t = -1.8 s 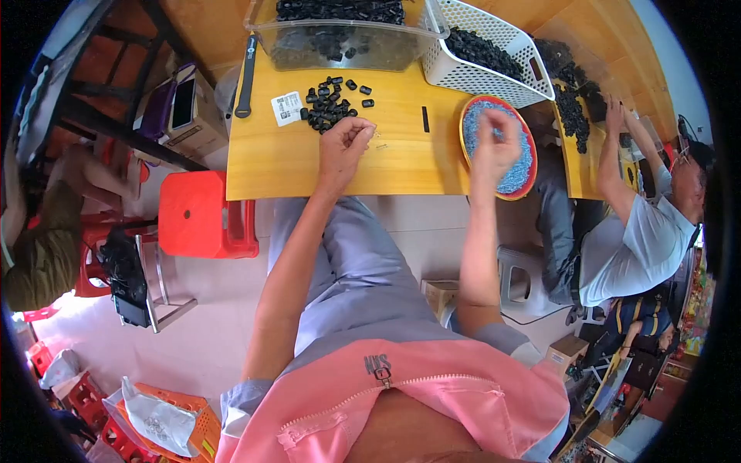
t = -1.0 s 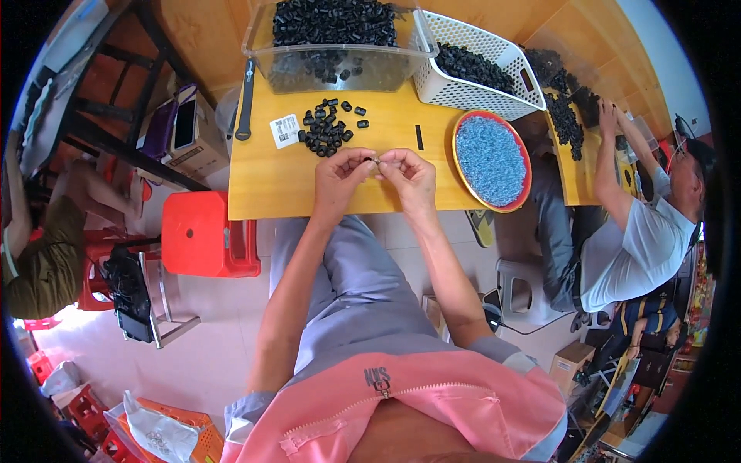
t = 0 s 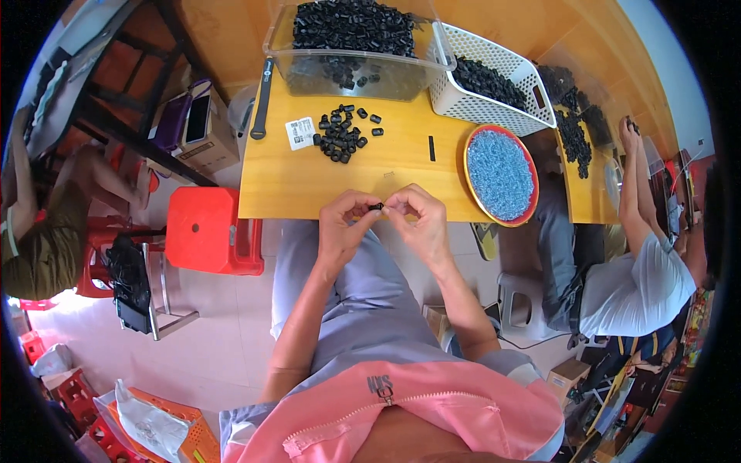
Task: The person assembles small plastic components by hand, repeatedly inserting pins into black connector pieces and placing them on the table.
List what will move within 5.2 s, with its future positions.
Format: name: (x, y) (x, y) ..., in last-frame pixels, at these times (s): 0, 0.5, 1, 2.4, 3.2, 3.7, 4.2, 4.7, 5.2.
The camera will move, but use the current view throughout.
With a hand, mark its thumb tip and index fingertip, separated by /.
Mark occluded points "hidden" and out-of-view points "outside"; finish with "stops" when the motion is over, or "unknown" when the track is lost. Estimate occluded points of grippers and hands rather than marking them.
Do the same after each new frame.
black plastic connector housing: (375, 207) (363, 206) (352, 206) (368, 208) (372, 212) (377, 208) stops
left hand: (376, 213)/(377, 203) (367, 212)/(365, 202) (354, 213)/(350, 202) (369, 215)/(367, 202) (373, 218)/(375, 207) (377, 215)/(376, 208) (377, 205)/(376, 202) stops
right hand: (388, 211)/(390, 206) (387, 193)/(384, 188) (348, 148)/(344, 145) (385, 207)/(382, 196) (386, 211)/(385, 207) (387, 209)/(386, 207) (381, 215)/(385, 198) stops

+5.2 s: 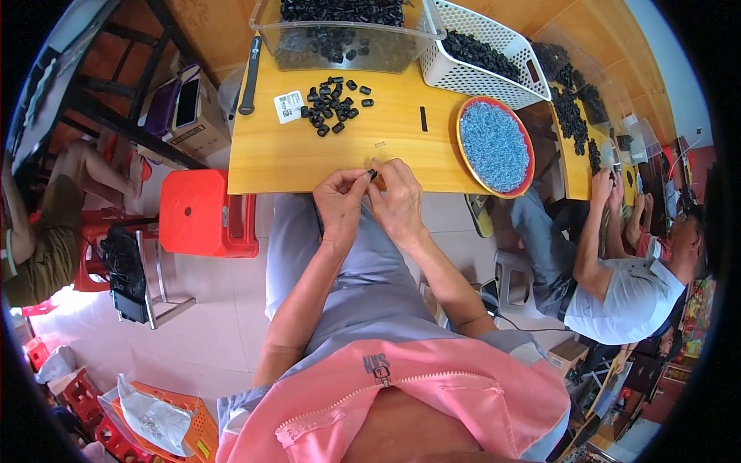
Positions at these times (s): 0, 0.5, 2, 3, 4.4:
black plastic connector housing: (372, 175) (368, 173) (380, 160) hidden hidden
black plastic connector housing: (338, 127) (338, 127) (338, 127) (340, 127) (370, 152)
left hand: (365, 176)/(365, 174) (362, 173)/(361, 170) (361, 165)/(361, 159) (342, 133)/(338, 123) (366, 157)/(369, 149)
right hand: (374, 183)/(376, 163) (372, 177)/(373, 162) (385, 167)/(385, 149) (384, 147)/(388, 144) (378, 159)/(380, 153)

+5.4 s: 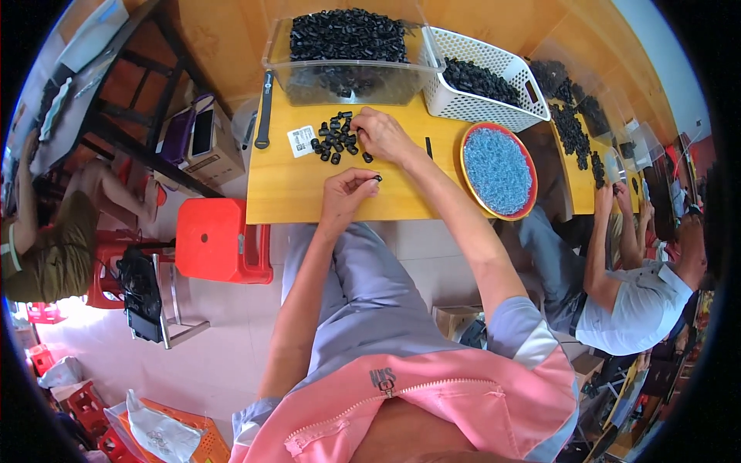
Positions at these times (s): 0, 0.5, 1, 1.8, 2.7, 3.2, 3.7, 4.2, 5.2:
black plastic connector housing: (377, 178) (367, 176) (385, 194) (390, 203) (389, 196) (413, 173) hidden hidden hidden
small black plastic cap: hidden (392, 176) (395, 190) (394, 202) hidden hidden hidden hidden hidden
black plastic connector housing: (367, 157) (367, 157) (367, 157) (367, 157) (367, 157) (367, 157) (367, 157) (370, 163) (375, 173)
left hand: (373, 182)/(376, 174) (363, 177)/(366, 170) (379, 196)/(382, 189) (388, 206)/(390, 199) (387, 200)/(387, 199) (384, 199)/(384, 194) (379, 195)/(378, 187) (371, 167)/(373, 159) (381, 177)/(377, 166)
right hand: (364, 134)/(354, 130) (397, 177)/(390, 170) (400, 194)/(396, 184) (401, 201)/(398, 198) (393, 209)/(393, 190) (421, 180)/(420, 162) (439, 157)/(436, 148) (482, 178)/(482, 172) (502, 155)/(501, 151)

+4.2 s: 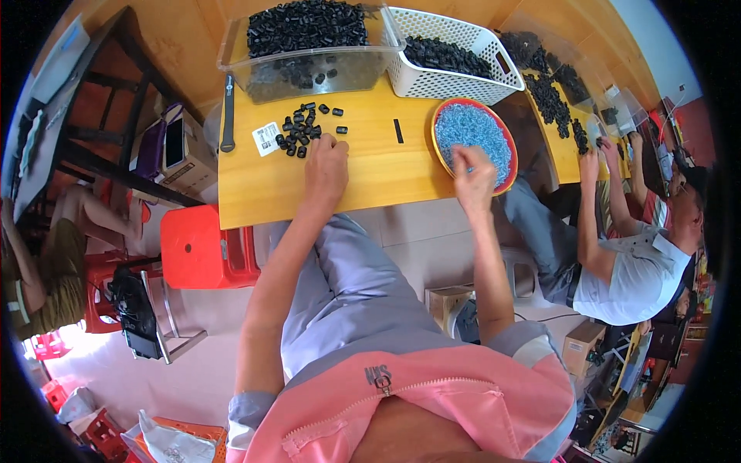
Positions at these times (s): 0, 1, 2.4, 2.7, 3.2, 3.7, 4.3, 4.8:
black plastic connector housing: (338, 151) (346, 162) stops
left hand: (342, 156)/(344, 148) (353, 166)/(347, 154) (354, 167)/(349, 158) (355, 166)/(351, 158) (354, 163)/(353, 151) (354, 162)/(354, 160) stops
right hand: (459, 156)/(457, 150) (479, 130)/(476, 126) (387, 155)/(387, 143) (391, 158)/(395, 148) (377, 160)/(378, 158) (363, 163)/(364, 159) (364, 166)/(365, 160) (368, 160)/(366, 155)

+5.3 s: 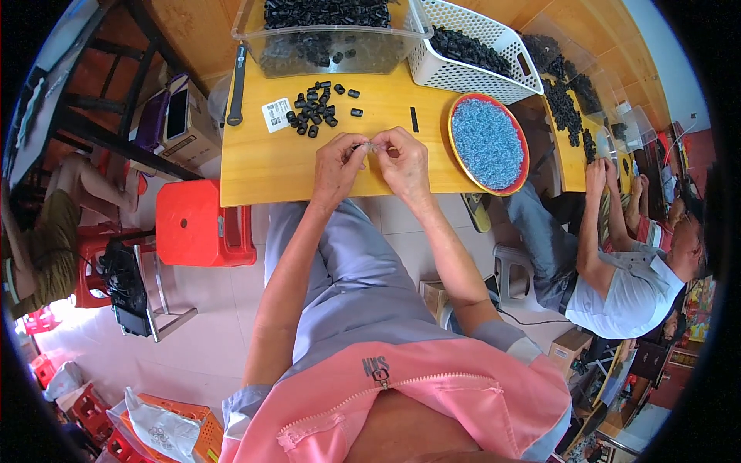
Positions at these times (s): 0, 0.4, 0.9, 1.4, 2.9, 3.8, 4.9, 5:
black plastic connector housing: (355, 147) (357, 147) (359, 148) (361, 148) (331, 169) (349, 168) stops
left hand: (366, 147)/(367, 142) (363, 144)/(366, 139) (366, 151)/(369, 142) (365, 151)/(362, 141) (329, 167)/(331, 161) (339, 168)/(340, 163) stops
right hand: (382, 147)/(378, 141) (464, 129)/(462, 123) (379, 146)/(378, 143) (387, 146)/(389, 143) (494, 439)/(435, 461) (355, 111)/(349, 103) (389, 109)/(374, 104) (399, 119)/(385, 115)

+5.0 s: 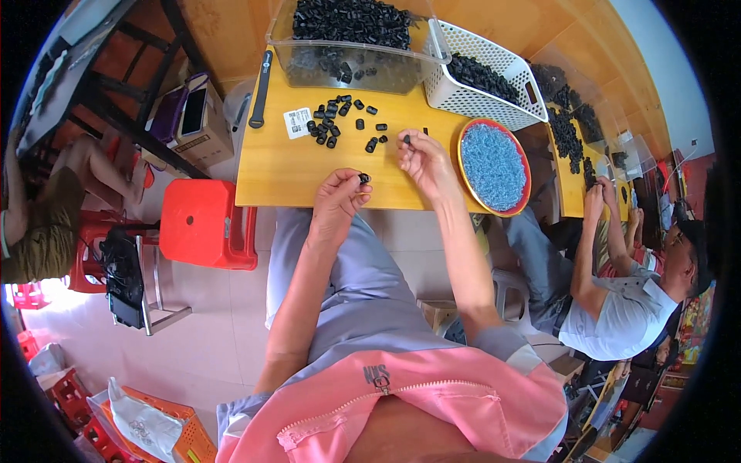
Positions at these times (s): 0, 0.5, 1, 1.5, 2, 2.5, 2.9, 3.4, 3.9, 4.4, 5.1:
black plastic connector housing: (364, 178) (363, 179) (363, 179) (363, 179) (363, 179) (367, 179) (376, 185) (379, 187) (383, 192) (380, 191) (387, 187)
small black plastic cap: (406, 139) (422, 150) (420, 148) (414, 160) (420, 164) (390, 177) (387, 178) (385, 183) (386, 190) (383, 189) hidden
right hand: (414, 138)/(401, 133) (424, 152)/(418, 143) (423, 151)/(415, 147) (422, 166)/(422, 153) (424, 162)/(418, 156) (396, 175)/(390, 171) (392, 179)/(388, 171) (390, 184)/(387, 177) (394, 188)/(392, 185) (392, 188)/(391, 185) (387, 196)/(388, 176)

